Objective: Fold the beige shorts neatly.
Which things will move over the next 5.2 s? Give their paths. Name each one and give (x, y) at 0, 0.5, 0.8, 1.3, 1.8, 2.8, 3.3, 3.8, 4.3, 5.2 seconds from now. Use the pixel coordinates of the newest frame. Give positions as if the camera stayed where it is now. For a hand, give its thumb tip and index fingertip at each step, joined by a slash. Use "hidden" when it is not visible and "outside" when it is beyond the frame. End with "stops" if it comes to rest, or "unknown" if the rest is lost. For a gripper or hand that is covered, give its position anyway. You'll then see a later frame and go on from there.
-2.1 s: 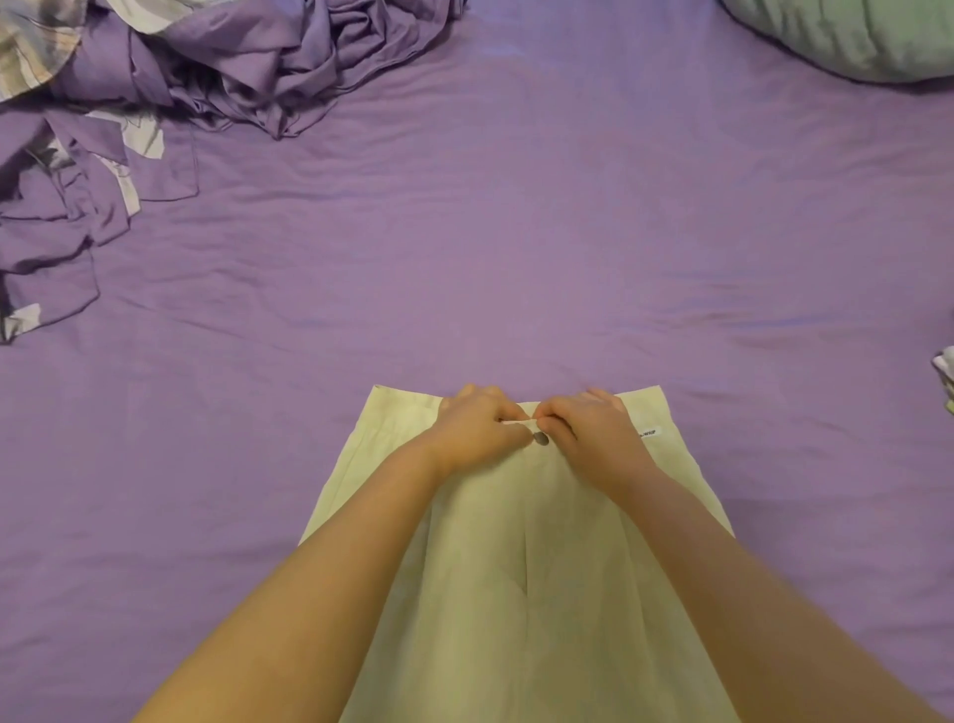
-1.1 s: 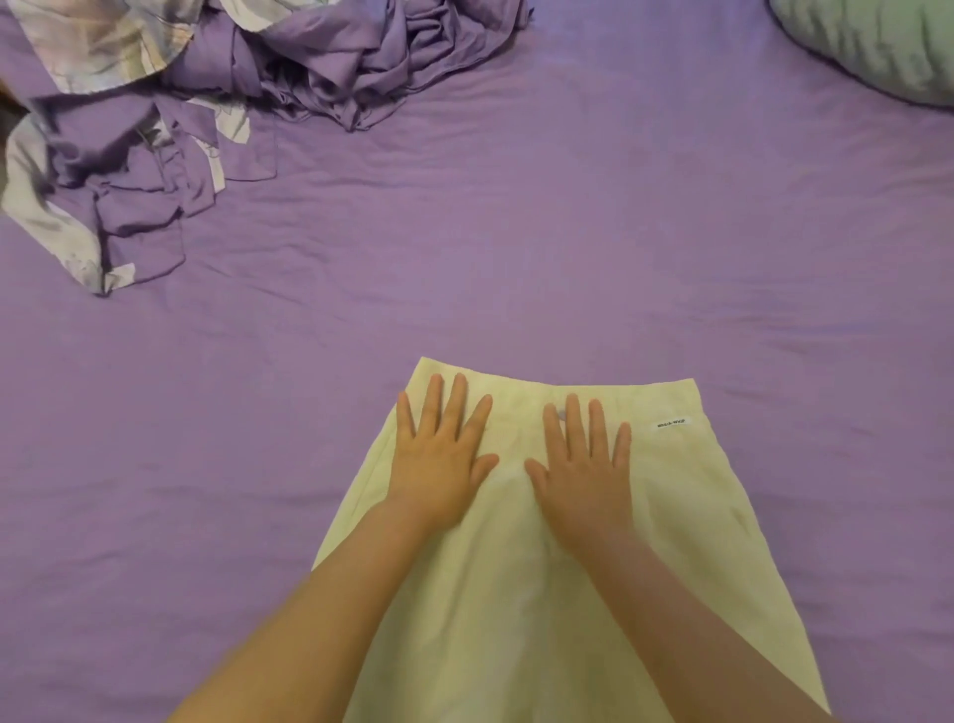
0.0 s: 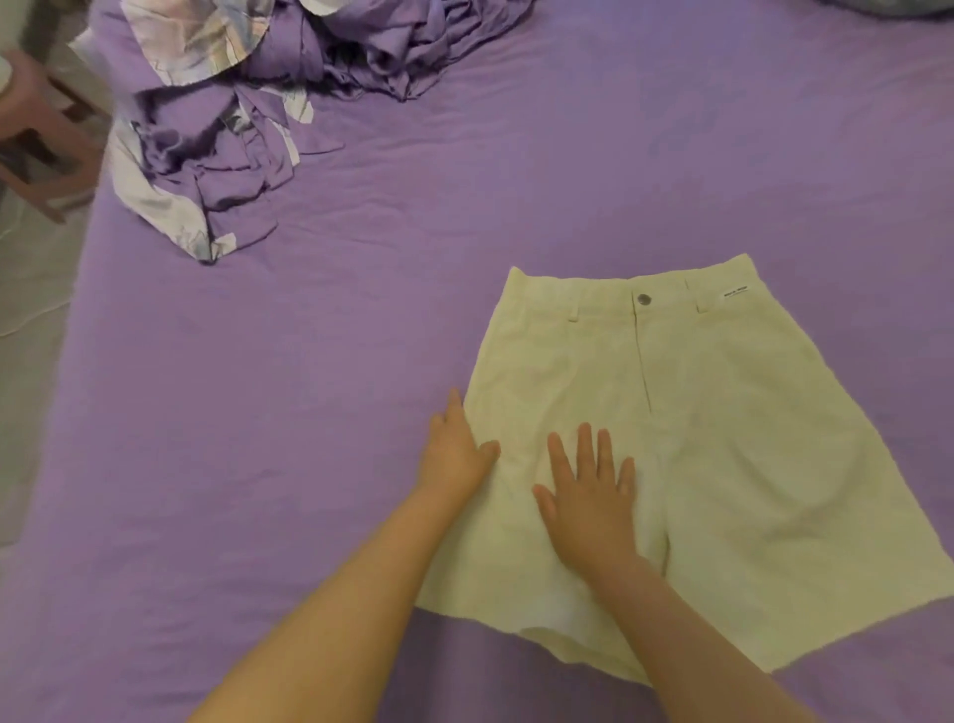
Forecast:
beige shorts: (663, 455) (701, 480) (742, 462) (766, 464) (801, 451) (778, 449) (778, 449) (806, 476) (808, 466) (772, 447)
left hand: (496, 440)/(453, 388) (606, 378)/(574, 401) (633, 327)/(629, 272) (715, 305)/(721, 299) (786, 290)/(787, 292) (781, 348)/(762, 296) (743, 562)/(731, 511) (755, 615)/(757, 591) (830, 634)/(774, 567) (714, 581)/(712, 558)
right hand: (536, 480)/(553, 432) (574, 472)/(574, 428) (704, 478)/(674, 436) (858, 471)/(835, 472) (919, 468)/(912, 485) (745, 468)/(756, 416) (766, 541)/(775, 485) (794, 678)/(791, 597) (951, 600)/(938, 604) (901, 615)/(873, 597)

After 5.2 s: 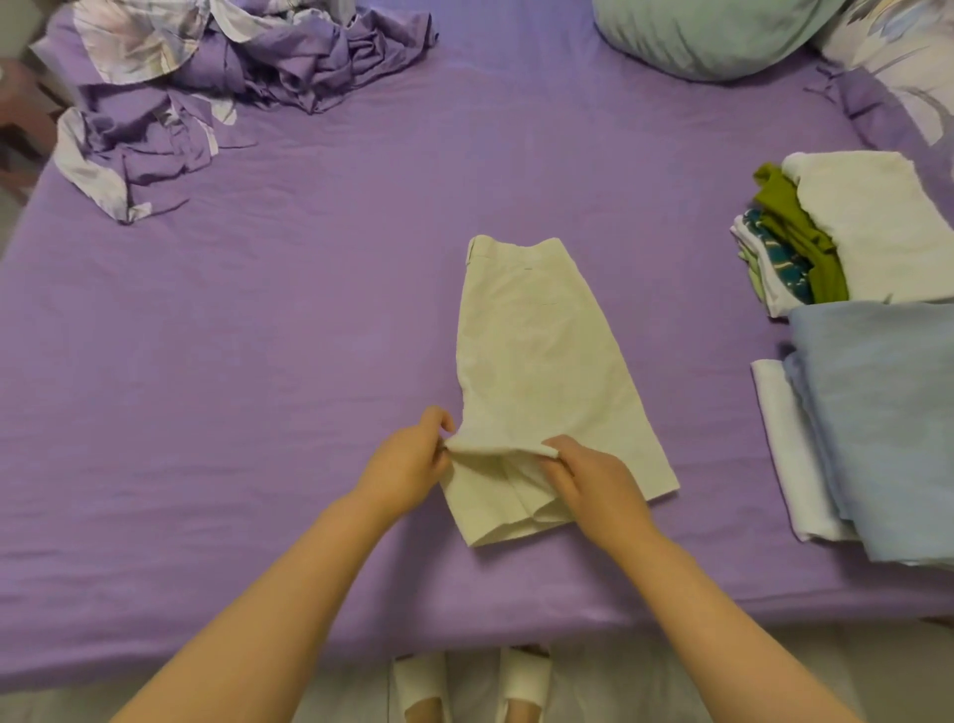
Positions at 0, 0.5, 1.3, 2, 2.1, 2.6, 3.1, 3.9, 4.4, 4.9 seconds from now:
beige shorts: (544, 380) (534, 395) (534, 395) (534, 395) (534, 395) (532, 371) (542, 386) (542, 442) stops
left hand: (439, 446)/(446, 434) (457, 460)/(467, 440) (523, 446)/(511, 379) (498, 328)/(491, 283) (495, 325)/(490, 285) (482, 255)/(461, 219) (492, 275)/(523, 268) (535, 495)/(556, 462) (591, 411)/(572, 365) (592, 446)/(576, 389)
right hand: (543, 456)/(539, 451) (508, 498)/(499, 455) (542, 441)/(545, 388) (526, 317)/(518, 286) (529, 309)/(518, 285) (545, 258)/(585, 217) (581, 269)/(574, 252) (617, 481)/(582, 444) (623, 348)/(644, 340) (578, 381)/(588, 344)

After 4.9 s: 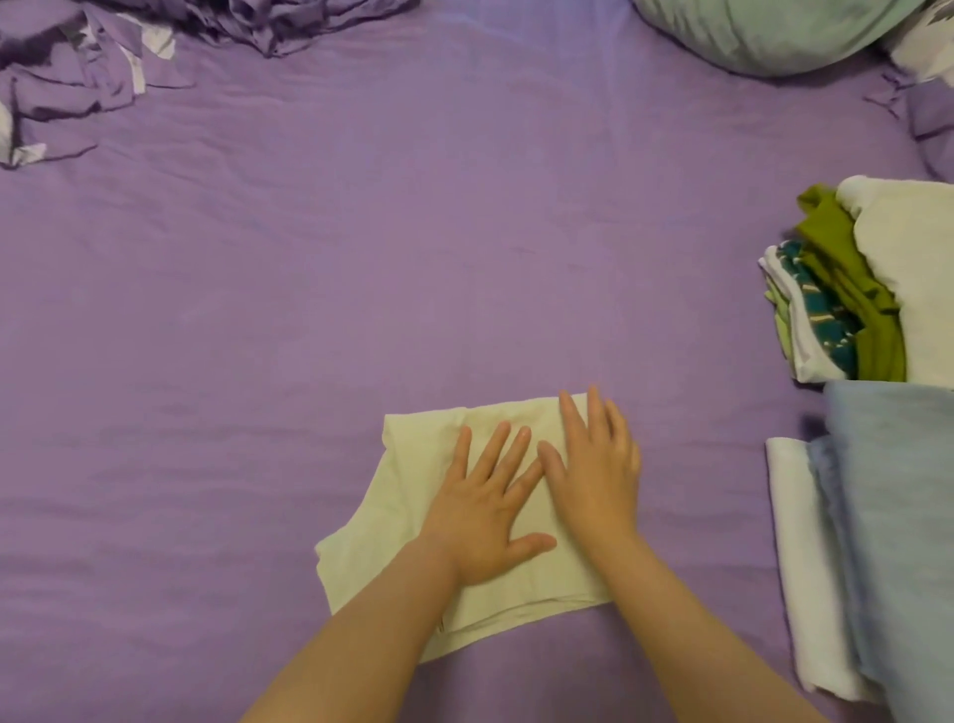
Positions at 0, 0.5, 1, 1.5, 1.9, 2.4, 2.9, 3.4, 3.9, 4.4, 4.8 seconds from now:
beige shorts: (484, 514) (494, 526) (597, 494) outside outside outside outside outside outside outside outside
stack of folded blue and white trousers: (882, 544) (882, 544) (882, 544) (882, 544) (882, 544) (847, 691) (900, 718) (923, 716) outside outside outside
left hand: (553, 533)/(543, 449) (466, 467)/(408, 412) (546, 402)/(510, 376) outside outside/(913, 428) outside/(856, 430) outside/(796, 457) outside/(835, 468) outside outside outside
right hand: (547, 440)/(566, 393) (557, 473)/(624, 432) (712, 461)/(744, 421) outside outside outside outside outside outside outside outside

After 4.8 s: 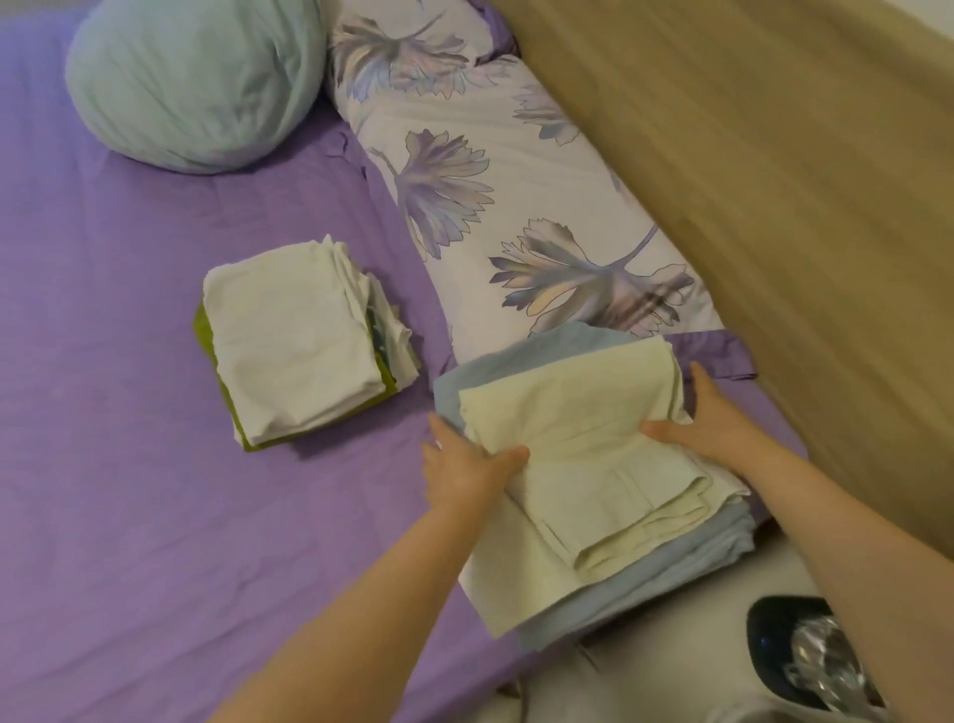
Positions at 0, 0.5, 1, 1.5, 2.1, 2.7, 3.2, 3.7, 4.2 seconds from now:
stack of folded white and green shirts: (298, 343) (298, 343) (298, 343) (304, 344) (307, 343) (316, 291) (584, 368) (602, 477) (588, 473)
left hand: (524, 444)/(433, 412) (594, 532)/(537, 426) (441, 384)/(424, 367) (247, 321)/(206, 344) (244, 312)/(253, 343) (211, 250)/(239, 283) (476, 320)/(434, 356) (546, 445)/(440, 394) (611, 489)/(551, 391)
right hand: (638, 427)/(683, 367) (579, 440)/(580, 375) (470, 365)/(466, 330) (314, 316)/(379, 289) (302, 294)/(360, 293) (328, 230)/(384, 227) (634, 300)/(659, 284) (637, 408)/(680, 351) (607, 409)/(611, 352)

